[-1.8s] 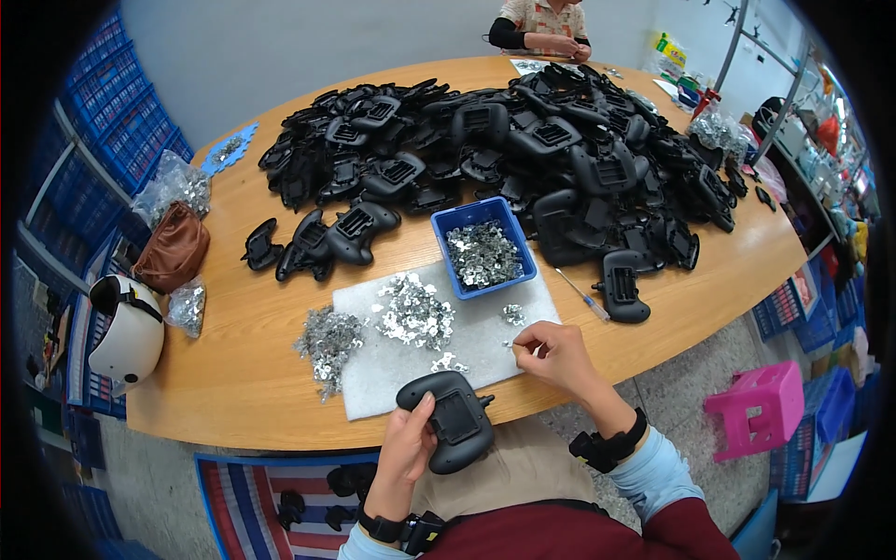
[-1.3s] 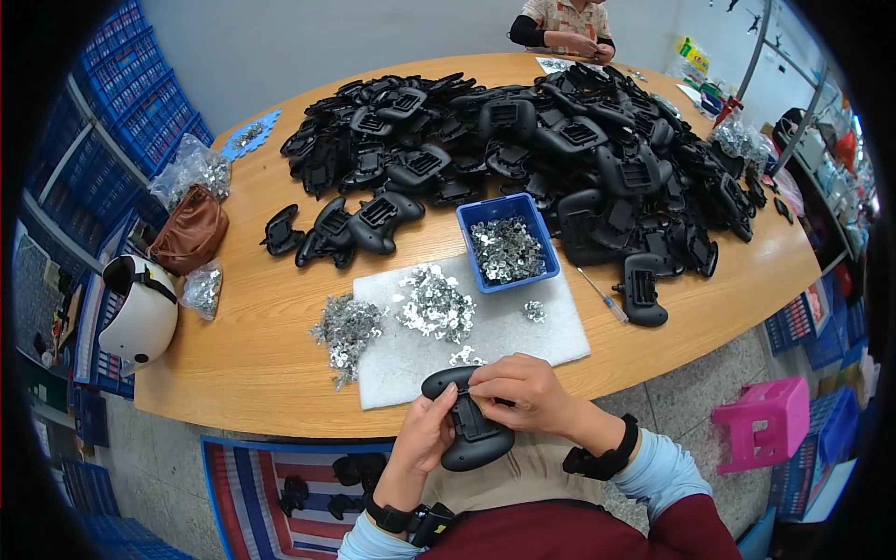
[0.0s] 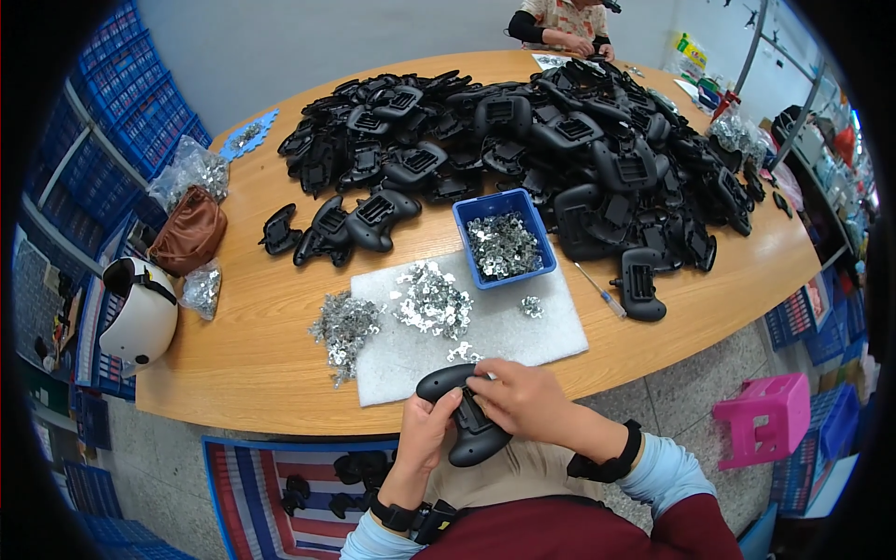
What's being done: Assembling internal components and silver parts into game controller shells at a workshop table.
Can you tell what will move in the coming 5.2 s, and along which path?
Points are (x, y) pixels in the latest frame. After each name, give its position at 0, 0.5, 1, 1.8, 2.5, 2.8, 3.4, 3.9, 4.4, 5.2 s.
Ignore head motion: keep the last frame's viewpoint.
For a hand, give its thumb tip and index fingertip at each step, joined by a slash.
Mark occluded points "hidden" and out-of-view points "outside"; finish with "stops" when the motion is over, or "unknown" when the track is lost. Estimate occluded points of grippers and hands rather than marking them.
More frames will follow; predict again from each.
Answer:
black game controller shell: (466, 413) (467, 408) (443, 427) (432, 437) (386, 425) (381, 428) (389, 412) (384, 407) (380, 404) (376, 400)
left hand: (457, 391)/(460, 380) (447, 390)/(461, 386) (429, 410)/(440, 401) (433, 453)/(439, 425) (363, 422)/(370, 412) (357, 427)/(364, 416) (364, 412)/(372, 401) (362, 405)/(368, 395) (357, 406)/(363, 395) (352, 400)/(361, 391)
right hand: (488, 402)/(476, 378) (475, 394)/(476, 356) (449, 412)/(449, 385) (462, 452)/(461, 438) (417, 339)/(418, 335) (392, 328)/(396, 324) (425, 276)/(428, 275) (446, 320)/(443, 312) (457, 302)/(451, 299) (458, 321)/(461, 318)

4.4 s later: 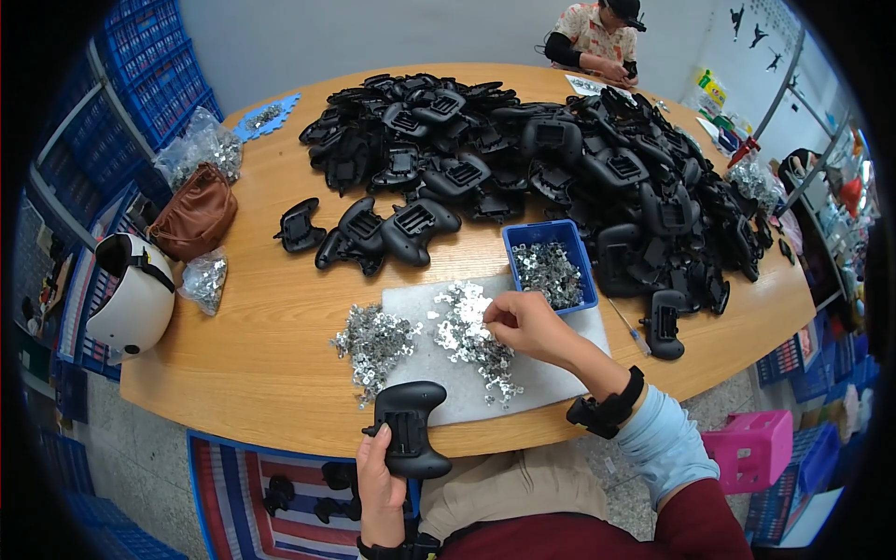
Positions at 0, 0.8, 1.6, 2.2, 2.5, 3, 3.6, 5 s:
black game controller shell: (409, 427) (405, 423) (430, 408) (428, 407) (417, 413) (414, 414) (425, 414) (414, 370)
small silver metal part: hidden hidden hidden hidden hidden hidden (489, 372) (512, 367)
left hand: (385, 428)/(389, 416) (380, 422)/(387, 412) (411, 410)/(407, 396) (410, 409)/(404, 398) (399, 416)/(394, 406) (396, 417)/(391, 407) (409, 415)/(406, 405) (421, 398)/(401, 372)
right hand: (498, 328)/(491, 324) (495, 347)/(499, 344) (559, 370)/(552, 360) (528, 371)/(521, 358) (503, 351)/(493, 344) (498, 380)/(506, 376) (493, 380)/(495, 377) (517, 373)/(510, 340)

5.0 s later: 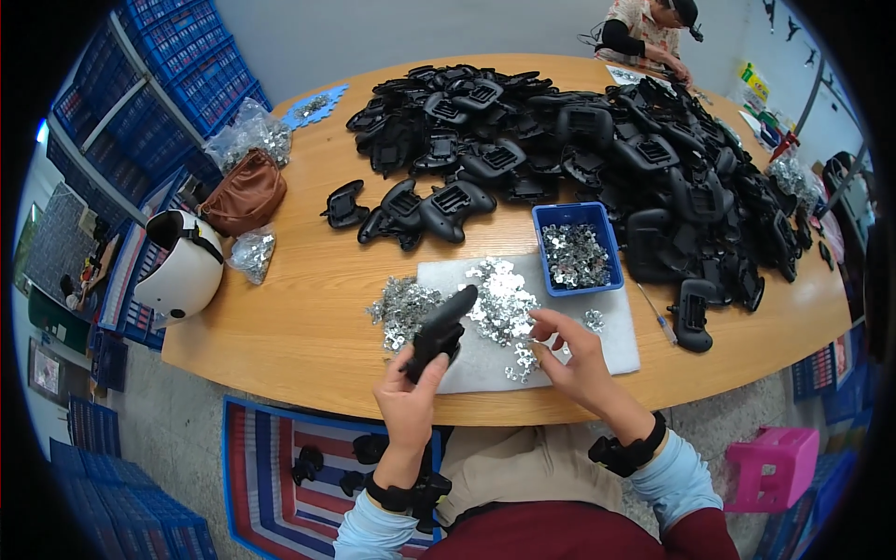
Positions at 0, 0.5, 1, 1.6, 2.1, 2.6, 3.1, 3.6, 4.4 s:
black game controller shell: (438, 335) (463, 386) (469, 383) (484, 385) (496, 394) stops
small silver metal part: (533, 340) (542, 343) (537, 347) (513, 367) hidden hidden hidden hidden hidden
left hand: (443, 361)/(427, 337) (455, 417)/(474, 415) (463, 417)/(480, 408) (467, 379)/(461, 376) (487, 384)/(475, 387) (492, 386)/(479, 388) (487, 387)/(475, 390) (492, 390)/(476, 395) (477, 388)/(492, 381)
right hand: (539, 347)/(533, 314) (546, 349)/(547, 312) (543, 352)/(544, 317) (520, 374)/(515, 335) (510, 388)/(496, 367) (516, 397)/(497, 371) (516, 384)/(515, 346) (517, 393)/(511, 377) (505, 387)/(512, 345)

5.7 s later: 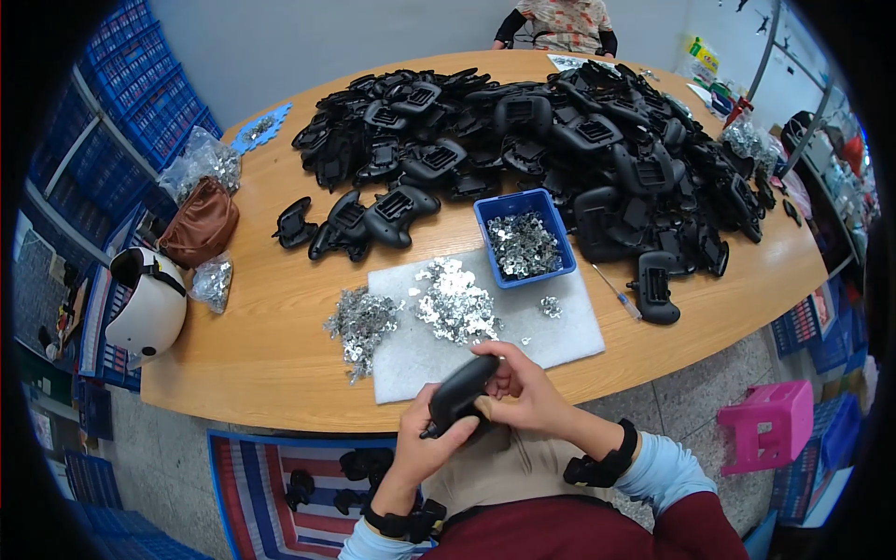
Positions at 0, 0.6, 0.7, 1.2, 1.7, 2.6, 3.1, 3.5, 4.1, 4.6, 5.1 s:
black game controller shell: (461, 395) (459, 400) (458, 400) (451, 402) (452, 416) (451, 432) (455, 438) (462, 427) (419, 410) (388, 406) (371, 415)
left hand: (464, 415)/(462, 393) (435, 416)/(451, 392) (434, 418)/(451, 394) (421, 413)/(403, 383) (411, 422)/(421, 407) (418, 435)/(437, 414) (420, 441)/(441, 421) (455, 449)/(453, 424) (402, 407)/(410, 398) (375, 408)/(374, 395) (357, 418)/(357, 404)
right hand: (478, 402)/(471, 350) (509, 407)/(502, 392) (509, 408)/(500, 394) (504, 418)/(499, 406) (502, 432)/(496, 424) (505, 441)/(495, 438) (507, 444)/(495, 443) (489, 428)/(485, 411) (478, 368)/(474, 362) (423, 310)/(424, 307) (414, 324)/(415, 320)

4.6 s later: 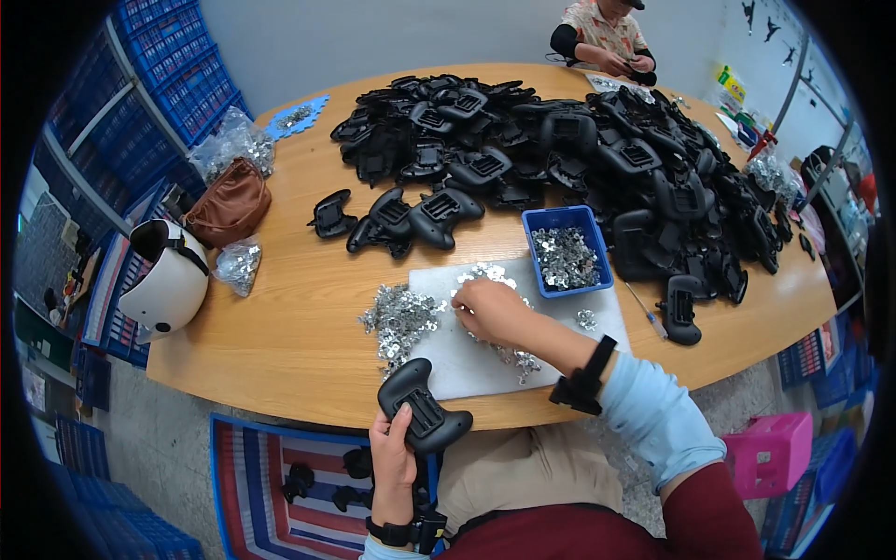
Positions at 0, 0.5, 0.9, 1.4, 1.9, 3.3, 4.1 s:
black game controller shell: (419, 406) (400, 414) (410, 405) (421, 407) (424, 404) (451, 395) (431, 376)
left hand: (406, 406)/(405, 393) (386, 415)/(386, 401) (395, 405)/(395, 390) (408, 406)/(409, 394) (409, 405)/(409, 390) (429, 388)/(444, 369) (404, 376)/(419, 364)
right hand: (462, 313)/(463, 310) (453, 326)/(453, 322) (496, 365)/(491, 355) (493, 370)/(490, 362) (500, 359)/(508, 363) (495, 371)/(494, 367) (490, 351)/(489, 343)

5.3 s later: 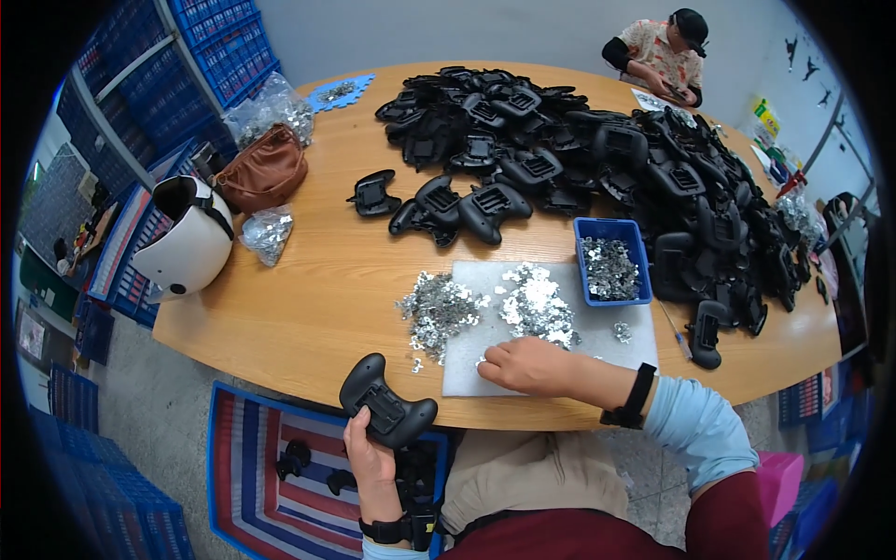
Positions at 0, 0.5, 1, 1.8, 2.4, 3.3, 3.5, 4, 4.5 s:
black game controller shell: (384, 403) (403, 405) (424, 406) (485, 409) (498, 414) (511, 410) (514, 416) (487, 437) hidden
small silver metal part: hidden hidden (495, 348) (483, 373) hidden hidden hidden hidden hidden
left hand: (362, 410)/(368, 397) (383, 410)/(387, 399) (407, 408)/(411, 401) (474, 406)/(471, 381) (481, 387)/(486, 377) (488, 400)/(499, 393) (489, 404)/(497, 397) (464, 420)/(468, 411) (287, 433)/(280, 431)
right hand: (505, 374)/(498, 368) (490, 365)/(489, 356) (499, 353)/(501, 349) (487, 379)/(488, 374) (500, 397)/(501, 390) (519, 400)/(521, 359) (518, 408)/(520, 368) (491, 426)/(489, 386) (523, 412)/(514, 386)

